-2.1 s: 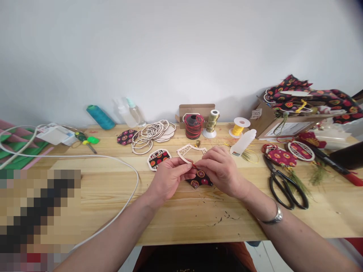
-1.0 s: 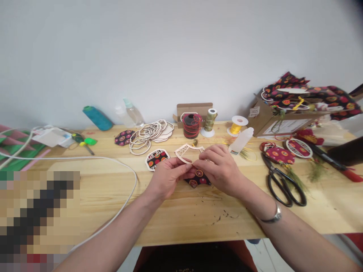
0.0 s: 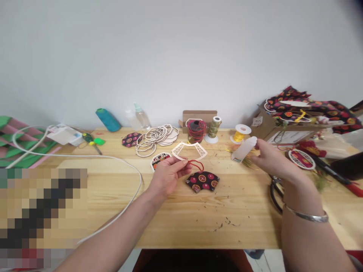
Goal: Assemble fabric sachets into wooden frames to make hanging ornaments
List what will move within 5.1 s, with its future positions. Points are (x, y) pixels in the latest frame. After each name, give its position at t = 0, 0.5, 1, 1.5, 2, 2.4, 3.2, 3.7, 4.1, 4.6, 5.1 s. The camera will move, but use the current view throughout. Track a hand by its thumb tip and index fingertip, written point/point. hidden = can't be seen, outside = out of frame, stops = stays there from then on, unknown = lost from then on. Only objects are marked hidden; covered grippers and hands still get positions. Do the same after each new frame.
translucent white glue tube: (244, 150) (243, 149) (233, 148) (230, 153) (227, 160) (235, 160) (222, 159) (219, 161) (217, 163) (216, 164) (219, 154)
right hand: (248, 155)/(244, 144) (236, 154)/(242, 154) (231, 157)/(220, 143) unknown

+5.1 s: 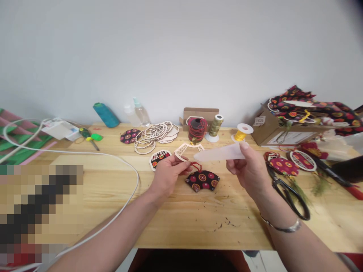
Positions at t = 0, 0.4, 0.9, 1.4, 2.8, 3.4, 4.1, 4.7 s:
translucent white glue tube: (221, 153) (218, 158) (225, 158) (219, 160) (226, 159) (270, 124) (231, 126) (229, 127)
right hand: (240, 143)/(234, 159) (230, 153)/(226, 164) (239, 160)/(228, 154) (229, 161)/(221, 157) (239, 160)/(229, 154) (290, 134)/(270, 127) (227, 131)/(229, 130) (228, 132)/(233, 130)

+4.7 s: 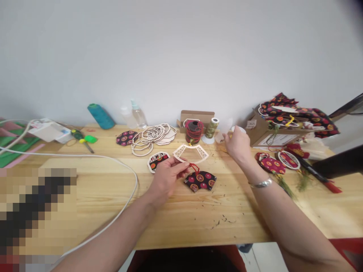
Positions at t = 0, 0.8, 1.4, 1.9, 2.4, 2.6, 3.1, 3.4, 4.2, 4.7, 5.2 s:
right hand: (224, 135)/(228, 133) (197, 168)/(199, 166) (204, 163)/(202, 164) (196, 179)/(194, 179) (200, 161)/(201, 168) (198, 162)/(202, 172) (196, 166)/(200, 177) (195, 167)/(195, 175) (195, 166)/(199, 175) (195, 167)/(198, 176) (196, 167)/(196, 174)

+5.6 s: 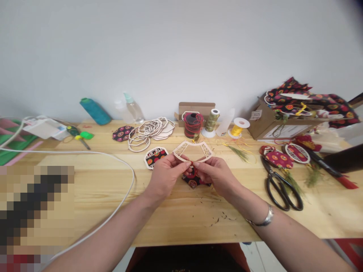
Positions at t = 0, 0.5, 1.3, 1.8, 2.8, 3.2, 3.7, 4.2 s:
right hand: (193, 162)/(196, 172) (194, 159)/(202, 174) (192, 163)/(197, 172) (196, 162)/(195, 166) (193, 166)/(194, 165) (195, 165)/(192, 165) (196, 165)/(192, 165) (197, 167)/(195, 166)

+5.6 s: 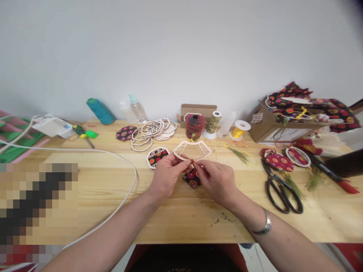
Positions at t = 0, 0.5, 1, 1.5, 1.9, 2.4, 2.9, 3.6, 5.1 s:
right hand: (198, 165)/(196, 165) (199, 165)/(197, 164) (198, 166)/(194, 165) (198, 166)/(195, 165) (198, 166)/(195, 166) (198, 167)/(195, 168) (219, 147)/(213, 149) (205, 150)/(203, 160) (197, 168)/(192, 167)

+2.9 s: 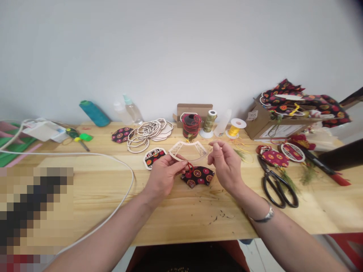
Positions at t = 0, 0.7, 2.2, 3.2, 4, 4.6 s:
right hand: (215, 145)/(209, 147) (201, 150)/(200, 159) (194, 167)/(189, 166) (194, 167)/(188, 166) (202, 149)/(199, 150) (201, 150)/(202, 157)

